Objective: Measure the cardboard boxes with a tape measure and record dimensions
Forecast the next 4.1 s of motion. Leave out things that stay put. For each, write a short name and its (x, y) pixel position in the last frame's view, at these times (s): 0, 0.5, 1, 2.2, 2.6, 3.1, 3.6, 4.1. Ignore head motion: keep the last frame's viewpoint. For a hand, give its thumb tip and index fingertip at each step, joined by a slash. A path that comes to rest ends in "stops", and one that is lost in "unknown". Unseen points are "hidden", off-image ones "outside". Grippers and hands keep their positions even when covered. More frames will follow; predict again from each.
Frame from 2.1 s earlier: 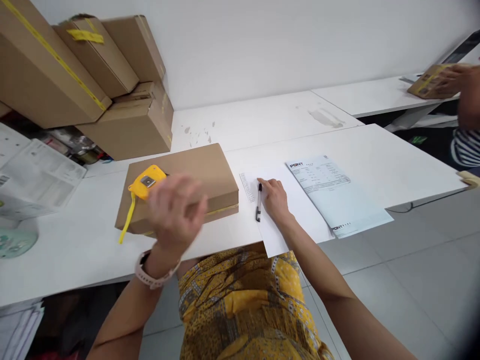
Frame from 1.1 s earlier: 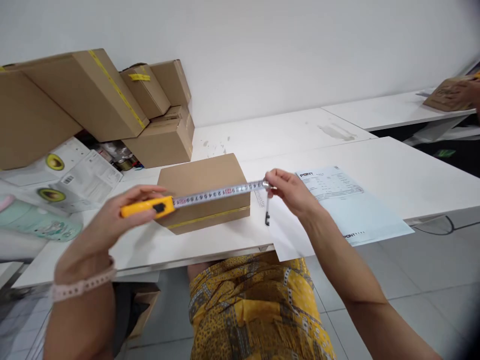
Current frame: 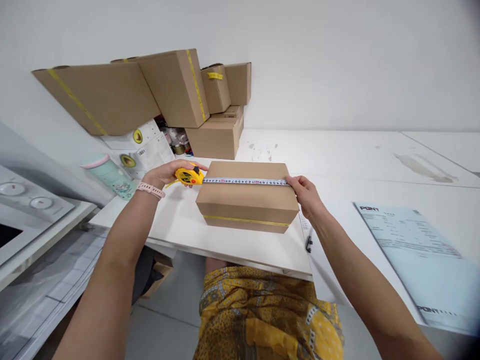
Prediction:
yellow tape measure: (188, 177) (189, 176) (189, 176) (266, 268) (241, 270) (197, 241) (240, 253) (263, 268)
cardboard box with yellow tape: (247, 195) (247, 195) (247, 195) (247, 195) (247, 195) (248, 193) (254, 176) (254, 176)
left hand: (197, 169)/(208, 171) (196, 169)/(207, 168) (196, 166)/(205, 167) (257, 245)/(270, 246) (231, 253)/(240, 240) (192, 234)/(199, 223) (242, 251)/(239, 225) (264, 263)/(265, 244)
right hand: (283, 176)/(293, 186) (286, 174)/(289, 187) (282, 175)/(297, 186) (251, 159)/(260, 164) (279, 133)/(276, 146) (290, 201)/(289, 186) (288, 147)/(286, 156) (287, 148)/(270, 139)

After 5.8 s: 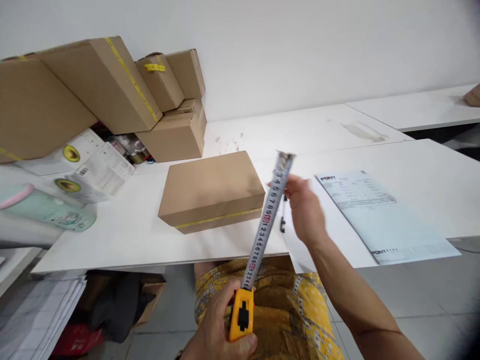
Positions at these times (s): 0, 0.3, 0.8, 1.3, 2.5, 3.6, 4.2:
yellow tape measure: (241, 315) (249, 329) (246, 310) (196, 211) (199, 183) stops
black and clear pen: (283, 213) (283, 213) (283, 213) (283, 213) (309, 201) stops
left hand: (250, 342)/(248, 287) (249, 352)/(258, 308) (249, 325)/(239, 259) (223, 221)/(200, 188) (284, 260)/(292, 228) (283, 255)/(293, 228) (284, 255)/(293, 228)
right hand: (299, 183)/(267, 176) (362, 209)/(349, 208) (333, 239)/(331, 228) (290, 202)/(297, 206) (280, 197)/(285, 203) (282, 202)/(290, 209) (283, 203)/(292, 210)

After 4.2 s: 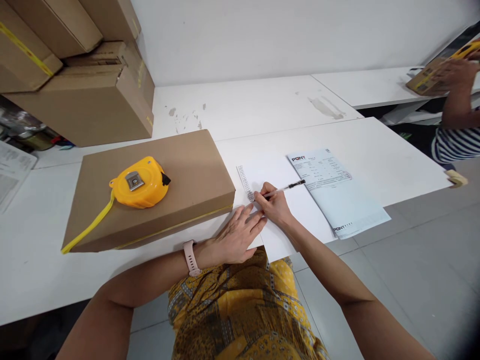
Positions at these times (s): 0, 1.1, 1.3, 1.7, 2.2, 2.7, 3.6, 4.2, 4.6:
right hand: (255, 193)/(264, 200) (256, 192)/(266, 199) (256, 193)/(265, 199) (254, 192)/(258, 189) (257, 194)/(263, 199) stops

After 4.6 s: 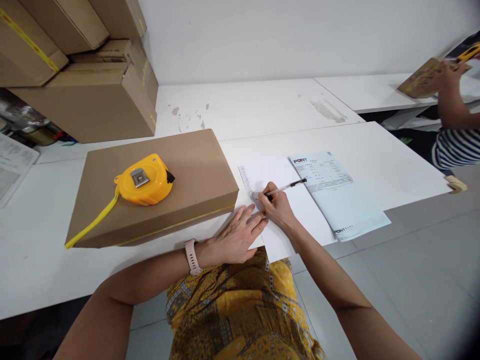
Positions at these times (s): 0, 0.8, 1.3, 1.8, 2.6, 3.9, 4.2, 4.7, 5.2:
yellow tape measure: (145, 180) (145, 180) (148, 175) (178, 281) (12, 202) (192, 313) (187, 319) (189, 325) outside
black and clear pen: (283, 188) (263, 199) (254, 211) stops
left hand: (258, 249)/(267, 220) (258, 249)/(264, 232) (171, 188)/(137, 157) (191, 314)/(184, 249) outside/(19, 187) outside/(193, 281) (144, 349)/(184, 280) (157, 353)/(192, 283) outside/(19, 341)
right hand: (260, 194)/(265, 199) (273, 189)/(260, 181) (287, 191)/(279, 177) (229, 296)/(214, 269) (219, 151)/(224, 153) (155, 126)/(161, 139) (156, 142)/(167, 150) (154, 147)/(164, 152) (219, 119)/(211, 131)

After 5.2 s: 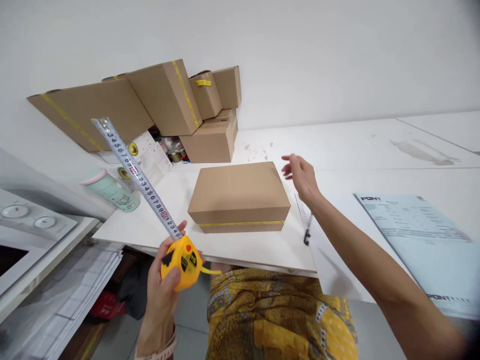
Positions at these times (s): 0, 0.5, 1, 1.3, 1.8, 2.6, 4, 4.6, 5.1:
yellow tape measure: (181, 264) (176, 238) (245, 264) (250, 273) (251, 273) (251, 269) (239, 311) (259, 310) (231, 227)
cardboard box with yellow tape: (239, 196) (242, 197) (241, 177) (241, 176) (241, 176) (241, 177) (238, 192) stops
left hand: (184, 263)/(183, 238) (172, 236)/(184, 218) (252, 263)/(252, 237) (255, 270)/(256, 246) (258, 271)/(259, 245) (257, 269)/(259, 244) (250, 344)/(249, 281) (265, 337)/(250, 258) (245, 228)/(231, 194)
right hand: (291, 152)/(281, 159) (275, 175)/(277, 171) (266, 147)/(265, 151) (269, 146)/(254, 144) (260, 152)/(245, 148) (260, 154)/(246, 147) (282, 205)/(272, 192) (339, 260)/(325, 261) (330, 216)/(334, 227)

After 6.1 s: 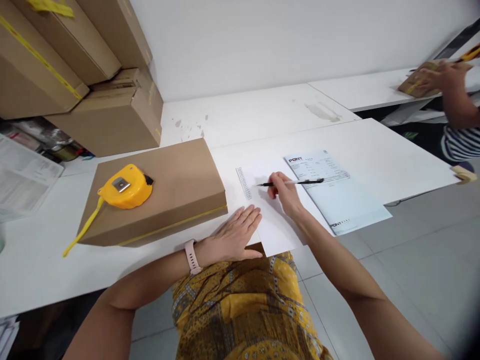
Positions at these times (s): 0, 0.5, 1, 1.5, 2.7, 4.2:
black and clear pen: (290, 183) (274, 187) stops
left hand: (264, 258)/(263, 217) (256, 246)/(261, 214) stops
right hand: (270, 173)/(269, 183) (249, 188)/(255, 190) (252, 192)/(258, 196) stops

